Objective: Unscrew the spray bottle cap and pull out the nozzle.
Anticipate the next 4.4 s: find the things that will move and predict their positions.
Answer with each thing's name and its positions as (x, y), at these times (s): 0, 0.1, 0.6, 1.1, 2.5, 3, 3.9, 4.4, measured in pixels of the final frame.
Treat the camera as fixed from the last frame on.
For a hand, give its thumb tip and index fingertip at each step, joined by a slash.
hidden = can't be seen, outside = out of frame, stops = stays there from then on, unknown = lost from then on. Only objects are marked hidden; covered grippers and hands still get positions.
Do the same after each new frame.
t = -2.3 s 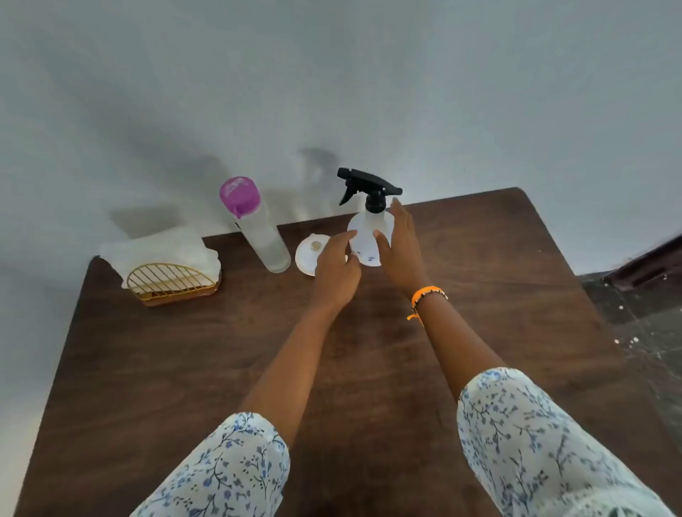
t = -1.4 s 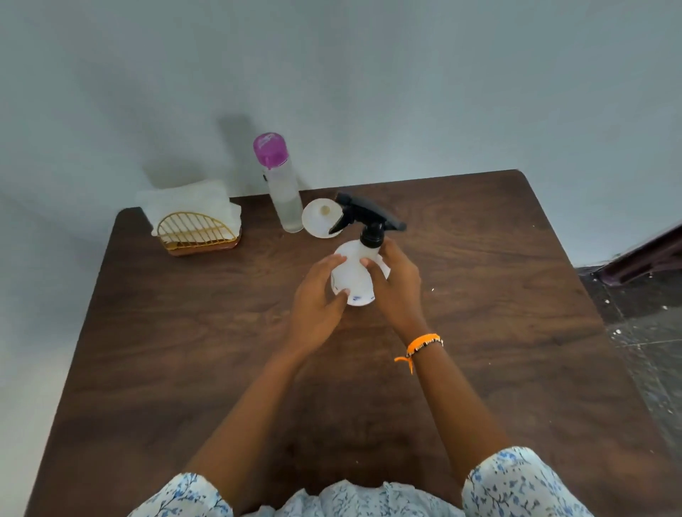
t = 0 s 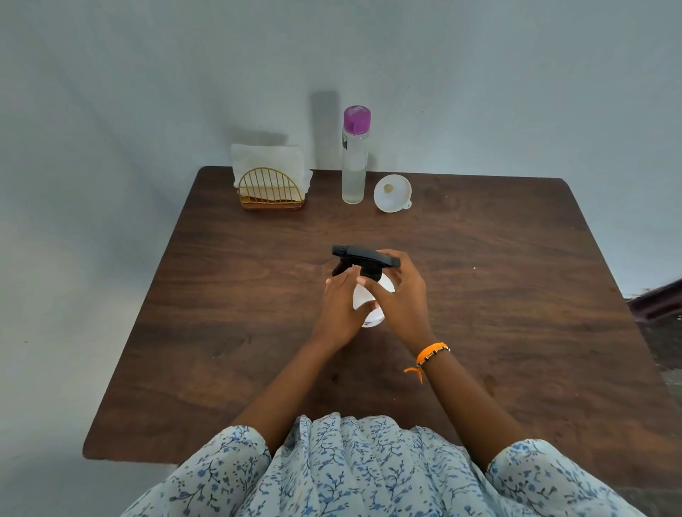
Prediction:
black trigger nozzle with tube: (365, 259) (365, 258) (367, 260) (373, 267) (385, 262) (397, 253) (419, 216) (456, 185)
right hand: (360, 278)/(375, 254) (356, 277)/(374, 258) (364, 276)/(372, 260) (364, 285)/(379, 263) (358, 286)/(381, 260) (367, 281)/(381, 262) (397, 236)/(397, 223) (433, 202)/(431, 188)

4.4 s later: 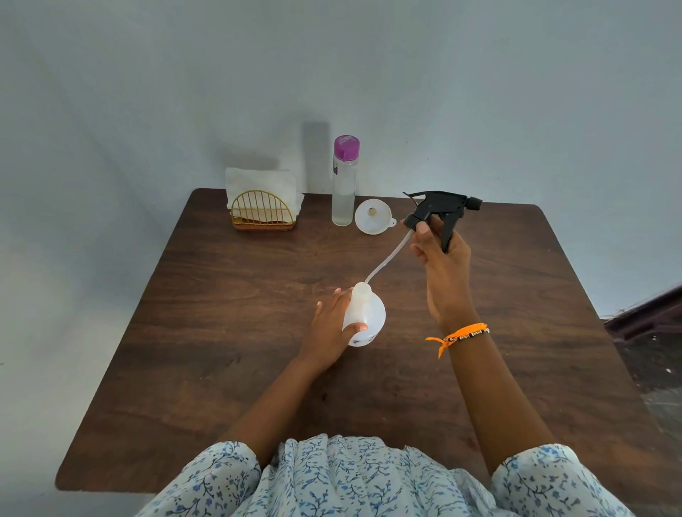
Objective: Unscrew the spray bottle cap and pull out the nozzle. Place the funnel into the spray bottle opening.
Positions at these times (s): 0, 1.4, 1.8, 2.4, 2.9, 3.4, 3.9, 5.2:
black trigger nozzle with tube: (439, 208) (455, 235) (410, 281) (401, 300) stops
white plastic funnel: (373, 216) (373, 216) (373, 216) (373, 216) (373, 216) (370, 213) (377, 224) (369, 274)
left hand: (363, 317)/(350, 286) (364, 316)/(349, 287) (363, 317)/(347, 286) (364, 319)/(348, 287) (347, 309)/(346, 268) (346, 253)/(352, 242) (350, 262)/(359, 251) (364, 295)/(357, 278)
right hand: (418, 223)/(416, 210) (442, 242)/(434, 242) (398, 293)/(398, 292) (400, 308)/(419, 303) (387, 257)/(389, 252) (382, 222)/(376, 213) (393, 227)/(386, 216) (395, 271)/(381, 251)

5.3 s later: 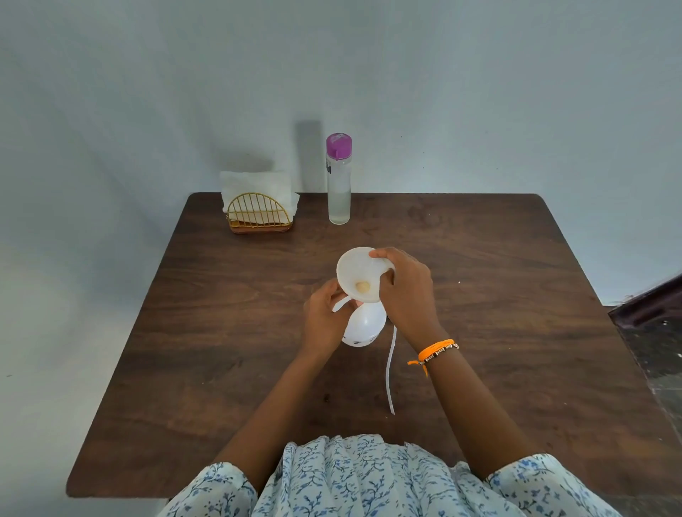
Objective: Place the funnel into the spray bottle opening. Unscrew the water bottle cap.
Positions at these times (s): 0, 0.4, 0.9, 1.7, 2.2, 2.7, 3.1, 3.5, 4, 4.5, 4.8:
white spray bottle body: (364, 322) (363, 321) (353, 307) stops
clear tall water bottle: hidden hidden hidden (345, 184) (362, 92) outside outside outside outside outside outside
purple screw cap: (339, 146) (339, 146) (339, 146) (348, 139) outside outside outside outside outside outside outside
left hand: (360, 295)/(351, 278) (358, 298)/(352, 277) (332, 235)/(332, 220) (332, 198)/(326, 182) (369, 143)/(338, 100) (414, 45)/outside (425, 31)/outside (429, 49)/outside (407, 74)/(374, 16) (423, 62)/(385, 1) (428, 61)/(387, 3)
right hand: (387, 270)/(374, 251) (384, 256)/(376, 242) (363, 202)/(361, 194) (338, 173)/(351, 159) (360, 48)/(370, 34) outside outside outside outside outside outside

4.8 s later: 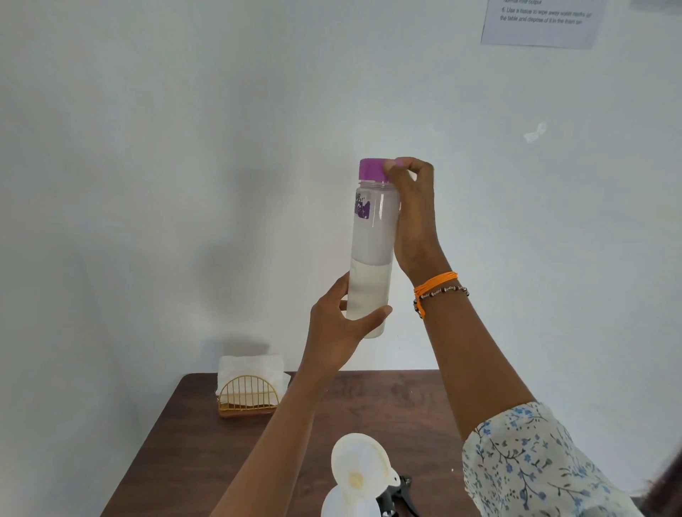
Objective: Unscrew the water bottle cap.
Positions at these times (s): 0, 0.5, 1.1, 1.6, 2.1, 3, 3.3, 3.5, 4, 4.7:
clear tall water bottle: (372, 259) (363, 256) (361, 259) (360, 262) (362, 257) (364, 273) (364, 275) (364, 276) (362, 280) (375, 291)
purple screw cap: (378, 171) (373, 169) (369, 173) (369, 176) (372, 163) (406, 358) (433, 483) (441, 509) (437, 516) (437, 516)
left hand: (388, 302)/(360, 269) (381, 298)/(353, 266) (379, 301)/(351, 271) (378, 302)/(349, 272) (376, 304)/(349, 274) (382, 321)/(353, 292) (383, 329)/(355, 299) (382, 331)/(354, 300) (382, 333)/(354, 304) (393, 349)/(362, 305)
right hand: (384, 167)/(391, 166) (394, 172)/(384, 176) (357, 166)/(394, 154) (356, 168)/(376, 163) (392, 159)/(379, 145) (406, 365)/(411, 367) (426, 490)/(436, 481) outside/(447, 504) (411, 361)/(418, 356) (363, 266)/(381, 245)

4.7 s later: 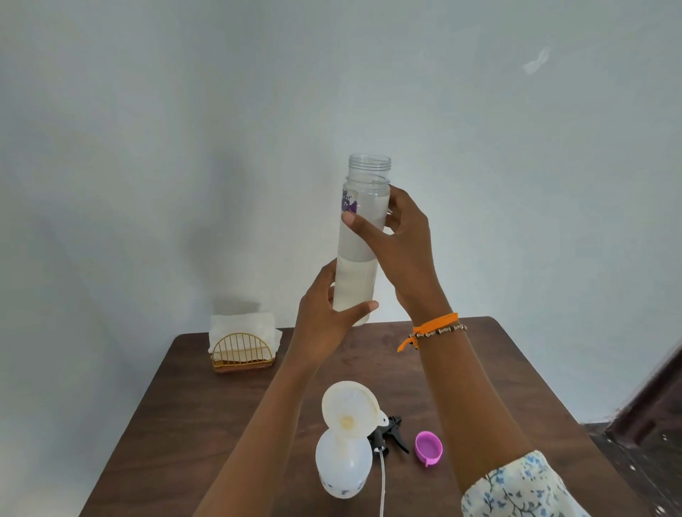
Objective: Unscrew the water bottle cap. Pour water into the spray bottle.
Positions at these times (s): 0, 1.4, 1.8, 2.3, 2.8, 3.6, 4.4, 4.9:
clear tall water bottle: (360, 240) (399, 398) (407, 405) (417, 412) (422, 411) (423, 409) stops
left hand: (380, 299)/(347, 256) (370, 435)/(330, 378) stops
right hand: (346, 212)/(365, 189) (375, 410)/(384, 370) (377, 409)/(385, 367) (377, 417)/(381, 372) (381, 420)/(379, 376) stops

